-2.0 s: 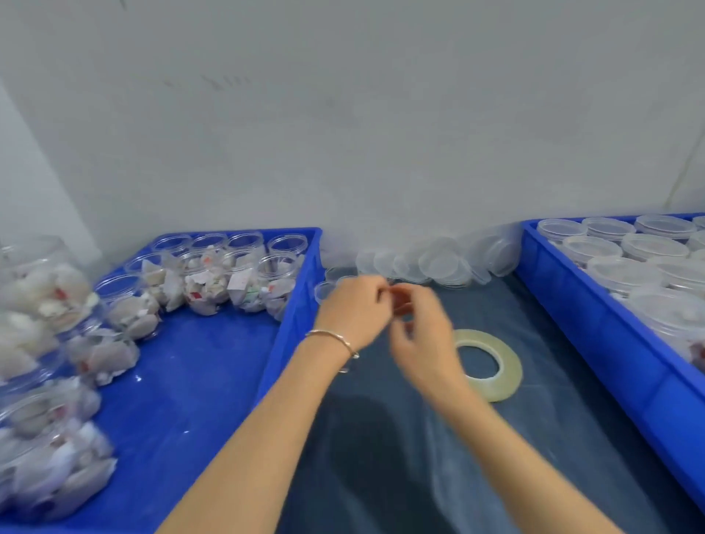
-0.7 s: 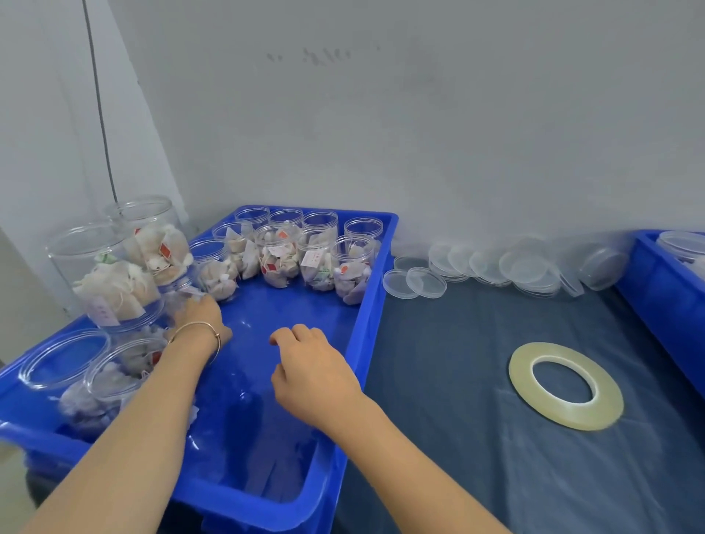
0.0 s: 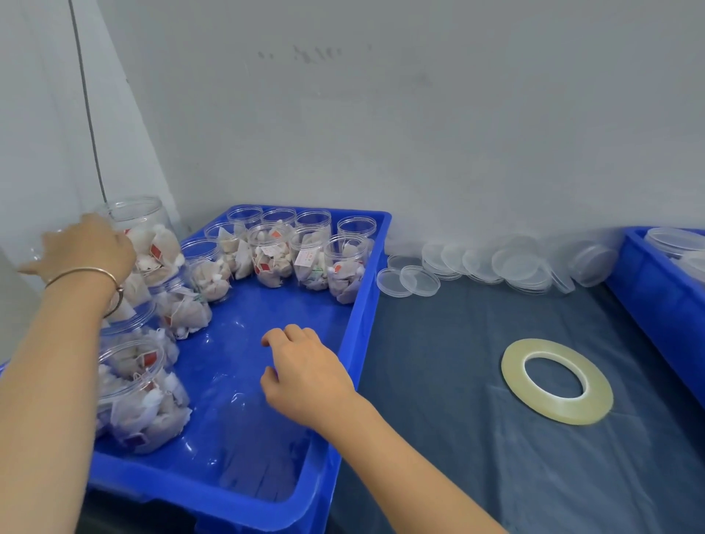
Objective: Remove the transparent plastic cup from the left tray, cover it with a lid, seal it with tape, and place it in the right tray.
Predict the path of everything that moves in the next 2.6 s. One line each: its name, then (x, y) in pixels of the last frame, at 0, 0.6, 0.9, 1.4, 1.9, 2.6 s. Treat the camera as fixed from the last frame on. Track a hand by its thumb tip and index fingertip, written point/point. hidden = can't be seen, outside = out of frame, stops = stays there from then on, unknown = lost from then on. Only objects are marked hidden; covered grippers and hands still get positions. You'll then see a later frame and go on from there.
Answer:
clear plastic cup of sachets: (116, 288) (188, 267) (291, 247) (497, 346) (501, 384) (501, 383)
left hand: (116, 238)/(96, 242) (193, 228)/(193, 247) (313, 230)/(309, 246) (531, 360)/(522, 339) (536, 428)/(492, 360) (527, 430)/(488, 360)
right hand: (271, 362)/(270, 338) (268, 356)/(270, 318) (288, 322)/(344, 256) (465, 375)/(490, 328) (567, 368)/(552, 331) (436, 315)/(424, 273)

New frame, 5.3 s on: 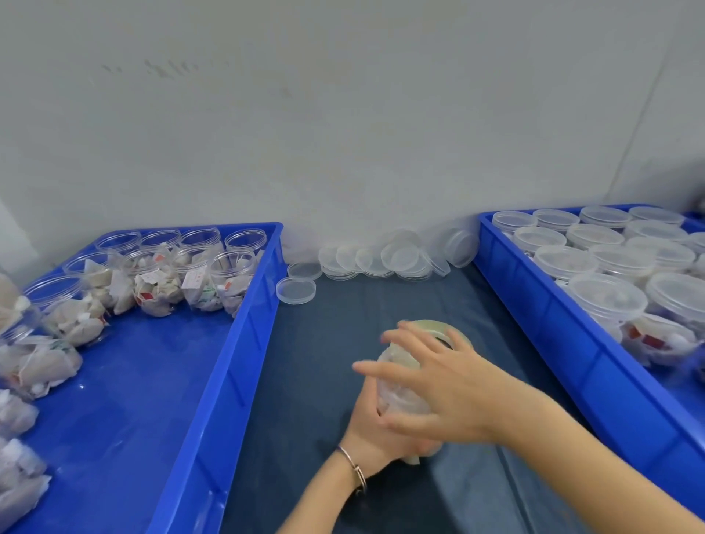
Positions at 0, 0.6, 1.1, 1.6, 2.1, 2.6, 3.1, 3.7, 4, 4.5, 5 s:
round translucent lid: (405, 374) (410, 359) (419, 359) (419, 359) (419, 359) (419, 359) (419, 359) (419, 359) (419, 359) (419, 359) (410, 349)
yellowish tape roll: (434, 341) (434, 341) (492, 351) (478, 370) (485, 374) (485, 376) (504, 380) (522, 379) (519, 380) (512, 381) (502, 377)
right hand: (374, 404)/(355, 357) (449, 381)/(451, 355) (499, 359)/(511, 391) (459, 403)/(476, 408) (474, 413)/(490, 413) (476, 413)/(495, 413) (478, 411)/(498, 387) (456, 394)/(440, 354) (454, 392)/(439, 362) (457, 392)/(427, 341) (436, 385)/(419, 348)

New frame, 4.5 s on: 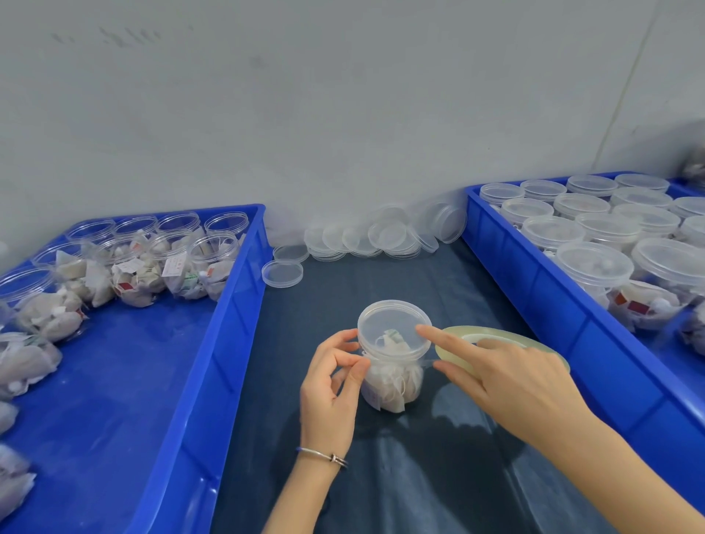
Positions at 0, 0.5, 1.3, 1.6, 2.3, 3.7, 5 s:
clear plastic cup of sachets: (393, 360) (393, 356) (400, 358) (400, 358) (394, 360) (387, 368) (383, 349)
round translucent lid: (394, 328) (395, 324) (402, 328) (400, 328) (393, 330) (384, 338) (384, 316)
yellowish tape roll: (501, 352) (491, 349) (529, 328) (520, 306) (466, 274) (488, 297) (437, 290)
left hand: (363, 361)/(361, 375) (365, 349)/(366, 322) (413, 374)/(373, 330) (403, 374)/(363, 330) (396, 378)/(360, 332) (402, 378)/(371, 315) (378, 360)/(356, 297)
right hand: (445, 366)/(415, 316) (425, 360)/(407, 325) (530, 366)/(544, 362) (501, 333)/(521, 332) (444, 298)/(469, 296) (497, 327)/(508, 323) (424, 302)/(445, 313)

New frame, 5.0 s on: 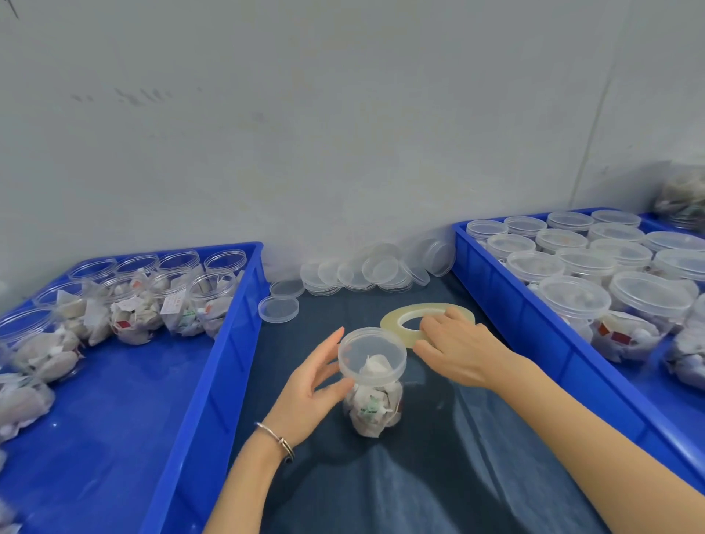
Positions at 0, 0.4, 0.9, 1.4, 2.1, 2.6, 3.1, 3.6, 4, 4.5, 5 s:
clear plastic cup of sachets: (372, 385) (371, 387) (368, 382) (376, 379) (373, 379) (375, 372) (387, 364) (369, 349) (409, 318) (641, 318) (623, 356)
round translucent lid: (372, 355) (366, 358) (365, 353) (371, 339) (369, 340) (372, 334) (393, 331) (365, 318) (402, 305) (642, 297) (623, 339)
yellowish tape roll: (427, 325) (436, 330) (429, 328) (439, 332) (436, 331) (448, 332) (475, 345) (447, 355) (429, 370) stops
left hand: (371, 395)/(349, 333) (396, 387)/(359, 331) (380, 384)/(364, 323) (409, 347)/(402, 333) (402, 344)/(398, 333) (403, 335)/(401, 329) (409, 339)/(415, 335) (384, 325)/(379, 302) (449, 324)/(429, 274) (641, 336)/(630, 288) (634, 373)/(621, 333)
right hand: (415, 337)/(435, 348) (420, 343)/(441, 343) (412, 341)/(428, 343) (415, 342)/(429, 343) (412, 341)/(428, 344) (416, 337)/(430, 346) (431, 341)/(449, 356) (418, 365)/(433, 367) (414, 362)/(442, 285) (625, 351)/(603, 323) (636, 390)/(626, 334)

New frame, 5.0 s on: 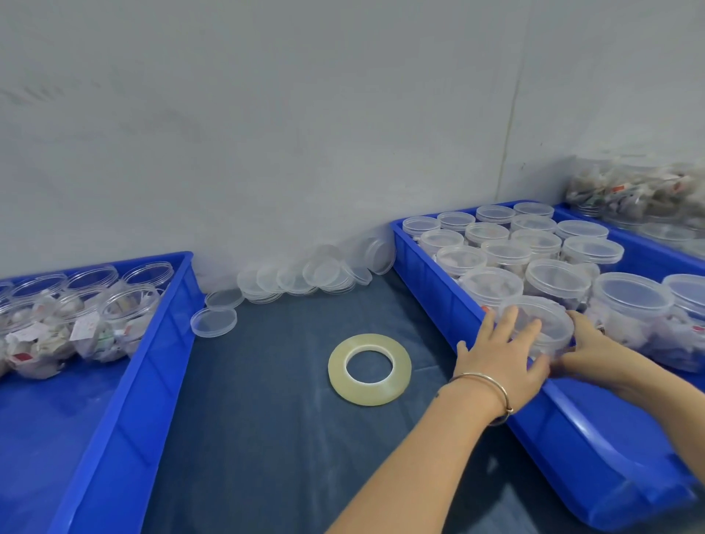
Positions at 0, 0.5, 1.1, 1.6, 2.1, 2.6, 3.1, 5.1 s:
clear plastic cup of sachets: (534, 339) (511, 335) stops
clear plastic cup of sachets: hidden outside outside outside (144, 346) (306, 397) (308, 394) hidden
round translucent lid: (534, 323) (513, 321) stops
round translucent lid: (213, 322) (213, 322) (213, 322) (213, 322) (213, 322) (213, 322) (213, 317) (306, 373)
left hand: (541, 355)/(532, 317) (294, 327)/(299, 337) outside outside (201, 360)/(234, 322) (256, 357)/(239, 328) (235, 346)/(218, 322) unknown
right hand: (548, 368)/(539, 317) (423, 337)/(390, 306) outside outside (170, 372)/(202, 335) (289, 444)/(319, 358) (291, 449)/(316, 367) (271, 405)/(302, 378)

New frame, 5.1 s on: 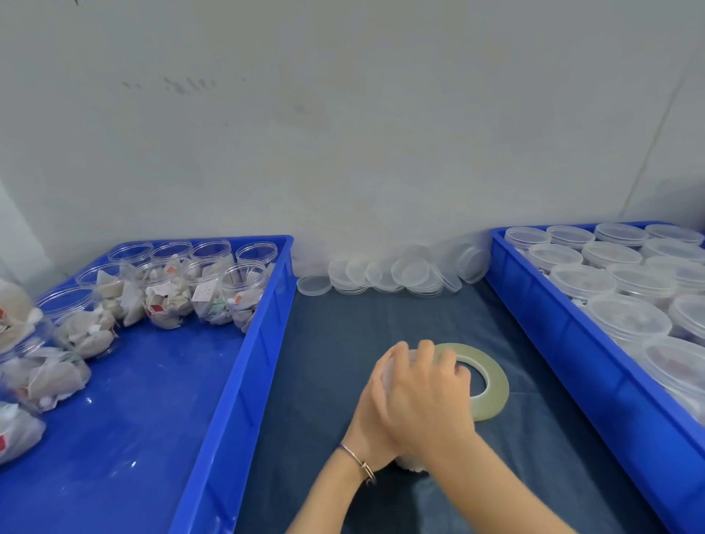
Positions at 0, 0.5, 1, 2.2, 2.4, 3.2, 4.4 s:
clear plastic cup of sachets: hidden (422, 420) (419, 415) (402, 404) stops
round translucent lid: (410, 372) (418, 379) (418, 388) (397, 375) stops
yellowish tape roll: (466, 381) (466, 381) (466, 381) (492, 393) (498, 405) (513, 400) (513, 404)
right hand: (373, 396)/(403, 376) (386, 390)/(395, 379) (460, 331)/(437, 312) (479, 412)/(497, 425) (474, 436)/(494, 439) (480, 433)/(495, 427) (455, 414)/(441, 365)

